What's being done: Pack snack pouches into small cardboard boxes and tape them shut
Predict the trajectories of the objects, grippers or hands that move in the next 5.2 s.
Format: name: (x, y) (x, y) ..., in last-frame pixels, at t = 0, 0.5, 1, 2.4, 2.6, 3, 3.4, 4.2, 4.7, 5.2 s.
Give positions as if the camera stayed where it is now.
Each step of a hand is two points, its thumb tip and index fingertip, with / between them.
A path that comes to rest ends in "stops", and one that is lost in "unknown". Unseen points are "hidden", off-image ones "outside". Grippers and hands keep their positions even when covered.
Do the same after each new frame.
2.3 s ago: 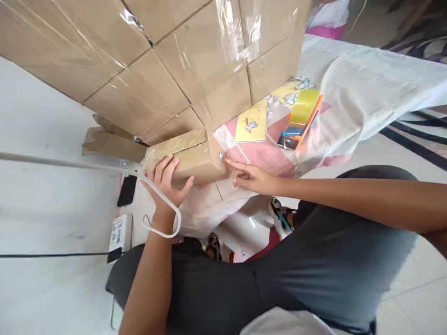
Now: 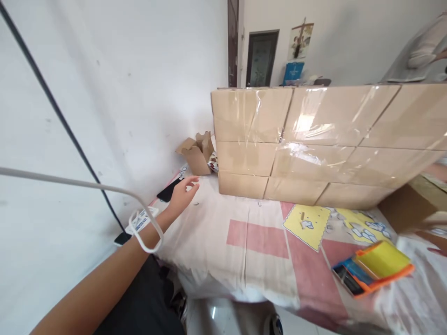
small cardboard box: (197, 154) (192, 153) (188, 148) (244, 189) (241, 188) (250, 214) (262, 248) (259, 241) (257, 246) hidden
white and brown snack pouch: (213, 163) (213, 163) (212, 167) (222, 244) (227, 243) (235, 258) hidden hidden hidden hidden
left hand: (197, 184)/(198, 179) (205, 161)/(187, 162) (199, 161)/(180, 156) (217, 222)/(214, 201) (216, 224)/(215, 211) unknown

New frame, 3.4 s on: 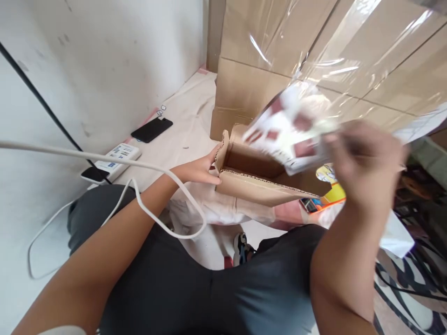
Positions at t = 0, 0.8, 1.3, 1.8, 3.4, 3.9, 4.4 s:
small cardboard box: (265, 177) (260, 168) (257, 170) hidden (243, 161) (235, 151) (235, 151)
orange and blue tape dispenser with yellow roll: (325, 200) (325, 200) (325, 200) (325, 200) (311, 180) (305, 199) (292, 201)
left hand: (226, 184)/(235, 144) (229, 156)/(237, 142) (237, 184)/(243, 162) unknown

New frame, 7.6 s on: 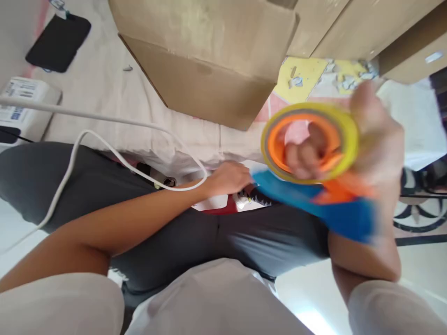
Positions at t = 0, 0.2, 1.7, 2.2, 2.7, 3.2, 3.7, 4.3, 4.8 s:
small cardboard box: (206, 58) (206, 58) (206, 58) (206, 58) (215, 65) (206, 67) (210, 61) (214, 54) (215, 54)
orange and blue tape dispenser with yellow roll: (314, 163) (435, 86) (354, 99) (354, 99) (354, 99) (354, 99) (354, 99) (366, 118) (377, 104)
left hand: (246, 180)/(245, 183) (247, 180)/(247, 184) (233, 154)/(218, 164) outside (152, 17)/outside (196, 80)/(227, 72) (199, 84)/(227, 72) (206, 88)/(234, 64) (208, 89)/(232, 66)
right hand: outside/(335, 119) outside unknown

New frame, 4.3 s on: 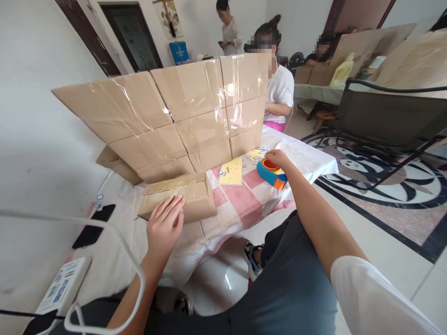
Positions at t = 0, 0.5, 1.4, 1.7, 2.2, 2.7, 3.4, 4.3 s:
small cardboard box: (179, 197) (183, 196) (184, 196) (184, 196) (184, 197) (183, 196) (188, 197) (190, 198)
orange and blue tape dispenser with yellow roll: (272, 171) (271, 163) (283, 156) stops
left hand: (180, 212)/(187, 199) (181, 212)/(187, 199) (183, 213)/(187, 199) (182, 213)/(187, 199) (183, 213)/(187, 199) (183, 213)/(187, 201) (152, 204)/(151, 194) (153, 205)/(153, 194)
right hand: (266, 154)/(266, 154) (275, 154)/(277, 150) (264, 163)/(261, 158) (266, 162)/(262, 158) (255, 162)/(254, 158) (256, 162)/(254, 161) (212, 193)/(216, 193) (215, 201)/(216, 201)

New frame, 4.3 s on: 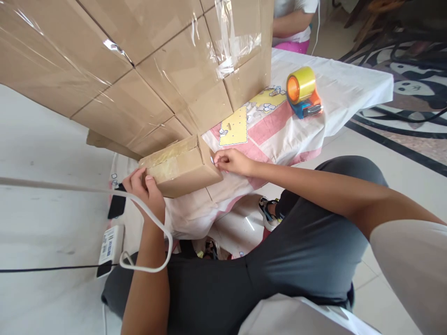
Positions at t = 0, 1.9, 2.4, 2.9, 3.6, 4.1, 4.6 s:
small cardboard box: (181, 167) (204, 43) (265, 43) (311, 43) (307, 45) stops
small white sticker: (214, 160) hidden hidden (325, 54) hidden hidden hidden
left hand: (149, 179)/(146, 168) (155, 179)/(155, 174) (191, 177)/(191, 174) (182, 176)/(183, 173) unknown
right hand: (216, 166)/(218, 166) (256, 73)/(252, 59) unknown

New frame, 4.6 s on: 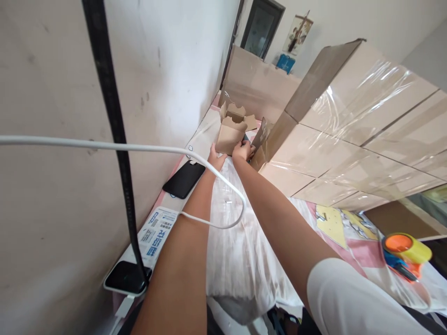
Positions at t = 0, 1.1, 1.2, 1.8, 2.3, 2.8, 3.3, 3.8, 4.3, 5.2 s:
small cardboard box: (234, 130) (230, 128) (229, 128) (220, 122) (218, 107) outside (361, 244) (320, 229) (360, 247) outside
colorful cartoon snack pouch: (247, 141) (245, 131) (244, 130) (232, 133) (241, 126) outside outside (427, 288) (372, 265) outside
left hand: (228, 154)/(214, 141) (224, 157)/(217, 143) (224, 157)/(217, 144) (226, 163)/(228, 159) (239, 158)/(243, 159) (383, 225)/(382, 207) (288, 217)/(274, 190) (277, 183)/(269, 187) (304, 210)/(289, 191) (334, 271)/(331, 234)
right hand: (241, 143)/(243, 141) (249, 132)/(254, 122) (249, 132)/(254, 122) (238, 135)/(234, 121) (247, 122)/(240, 110) (335, 216)/(316, 207) (398, 309)/(422, 286) (424, 272)/(412, 256) (344, 270)/(349, 239) (400, 286)/(380, 259)

